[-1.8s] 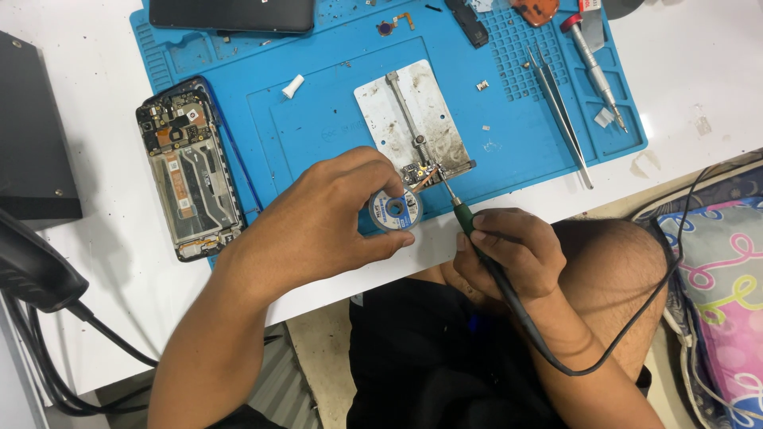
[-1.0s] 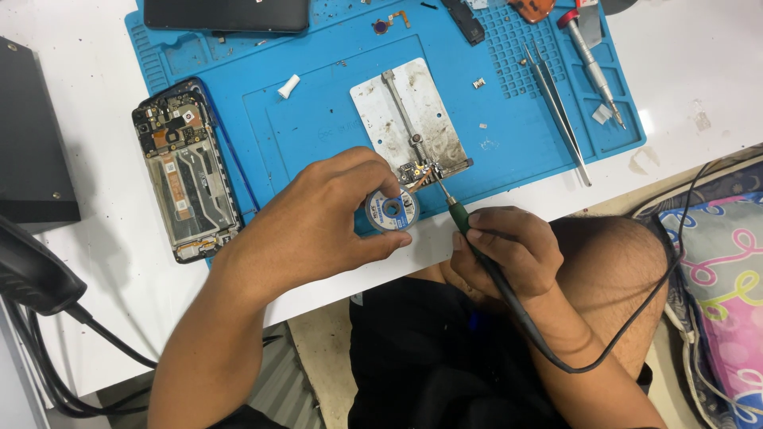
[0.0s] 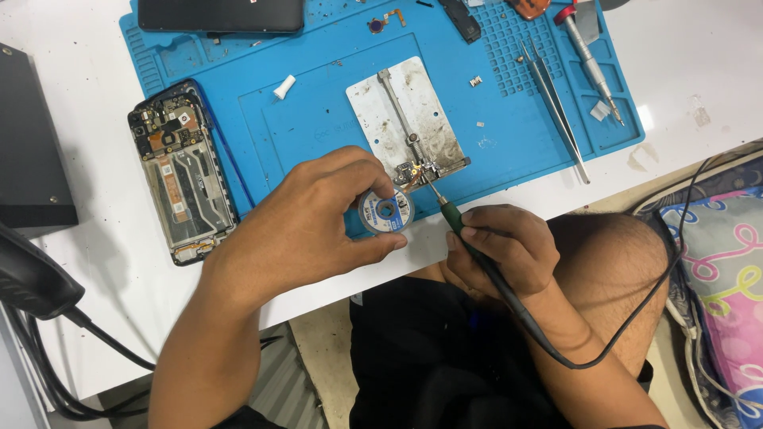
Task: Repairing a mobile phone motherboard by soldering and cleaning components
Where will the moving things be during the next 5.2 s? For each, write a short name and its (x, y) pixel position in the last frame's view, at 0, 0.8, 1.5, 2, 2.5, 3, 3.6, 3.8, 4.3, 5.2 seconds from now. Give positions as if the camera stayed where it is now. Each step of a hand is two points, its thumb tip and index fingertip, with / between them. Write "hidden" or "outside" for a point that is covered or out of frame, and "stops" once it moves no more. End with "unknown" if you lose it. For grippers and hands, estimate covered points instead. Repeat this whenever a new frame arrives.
round spool of desoldering wick: (385, 210) (386, 211) (377, 181) (371, 168) (368, 150) (366, 139) stops
left hand: (400, 241)/(389, 205) (401, 244)/(393, 209) (399, 209)/(379, 175) (393, 193)/(371, 160) (390, 174)/(360, 142) (394, 160)/(363, 133) stops

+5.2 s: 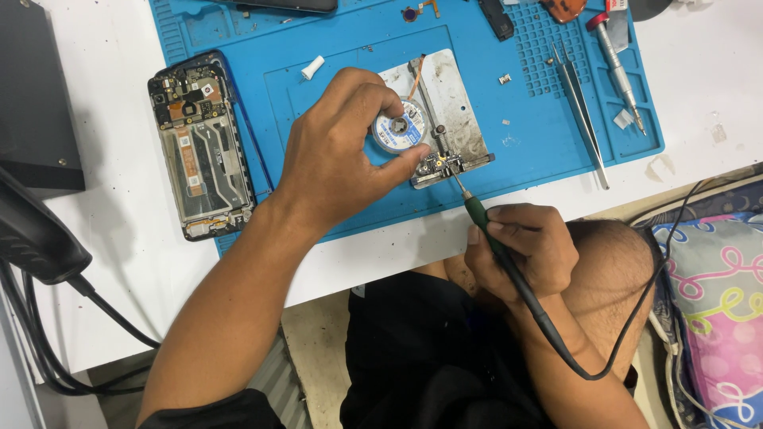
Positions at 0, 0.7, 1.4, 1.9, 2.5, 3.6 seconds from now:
round spool of desoldering wick: (399, 126) (399, 126) (398, 126) (385, 101) (444, 67) (180, 16)
green and black soldering iron: (495, 241) (498, 240) (500, 244) (544, 245) (750, 185) outside
left hand: (423, 150)/(399, 122) (423, 151)/(397, 120) (420, 148)/(396, 118) (402, 122)/(393, 87) (461, 91)/(448, 64) (185, 41)/(197, 3)
right hand: (476, 227)/(498, 232) (480, 224)/(502, 231) (484, 230)/(504, 235) (519, 226)/(536, 226) (749, 229)/outside outside

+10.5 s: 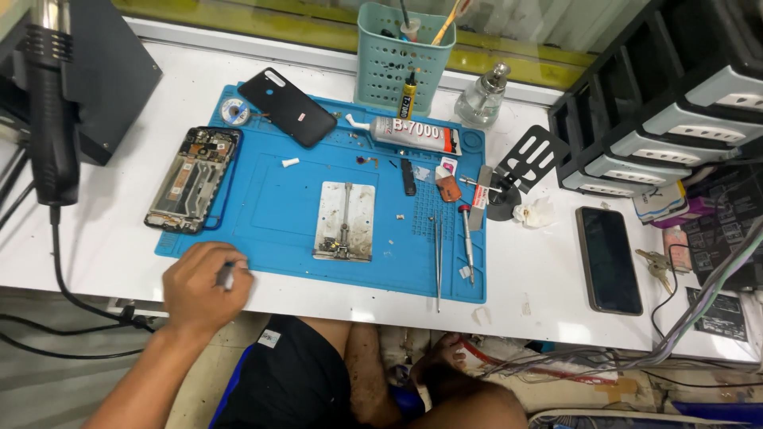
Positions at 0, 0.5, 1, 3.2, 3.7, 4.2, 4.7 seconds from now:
yellow toothbrush: (446, 25) (443, 22) (439, 18) (510, 92) (509, 88) (511, 87) (506, 91)
left hand: (238, 262)/(241, 266) (473, 34)/outside (500, 63)/(519, 55) (193, 353)/(188, 347) (175, 307)/(155, 307) (50, 212)/outside (282, 192)/(283, 169)

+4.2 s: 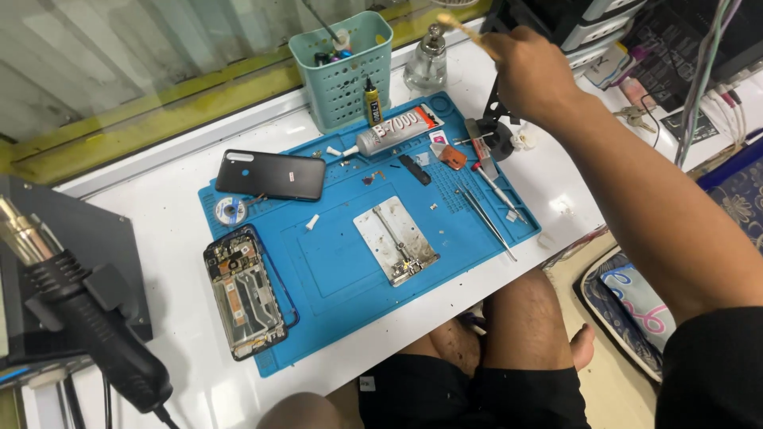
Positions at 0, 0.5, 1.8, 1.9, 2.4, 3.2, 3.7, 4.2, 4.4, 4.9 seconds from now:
yellow toothbrush: (475, 39) (473, 44) (473, 278) (467, 282) (452, 280) (444, 286) (449, 276) (436, 286) (438, 283) (437, 291)
left hand: (359, 395)/outside (362, 247)/(348, 228) (374, 242)/(368, 252) (374, 242)/(368, 252) (375, 243)/(369, 251) (372, 240)/(367, 246) (373, 239)/(366, 246) (374, 242)/(369, 248) (375, 243)/(370, 249) (383, 245)/(377, 252)
right hand: (516, 63)/(487, 34) (498, 70)/(483, 41) (506, 300)/(491, 283) (498, 301)/(482, 285) (490, 299)/(466, 284) (480, 304)/(457, 292) (484, 300)/(464, 289) (477, 303)/(457, 294) (475, 305)/(455, 296) (470, 308)/(450, 299)

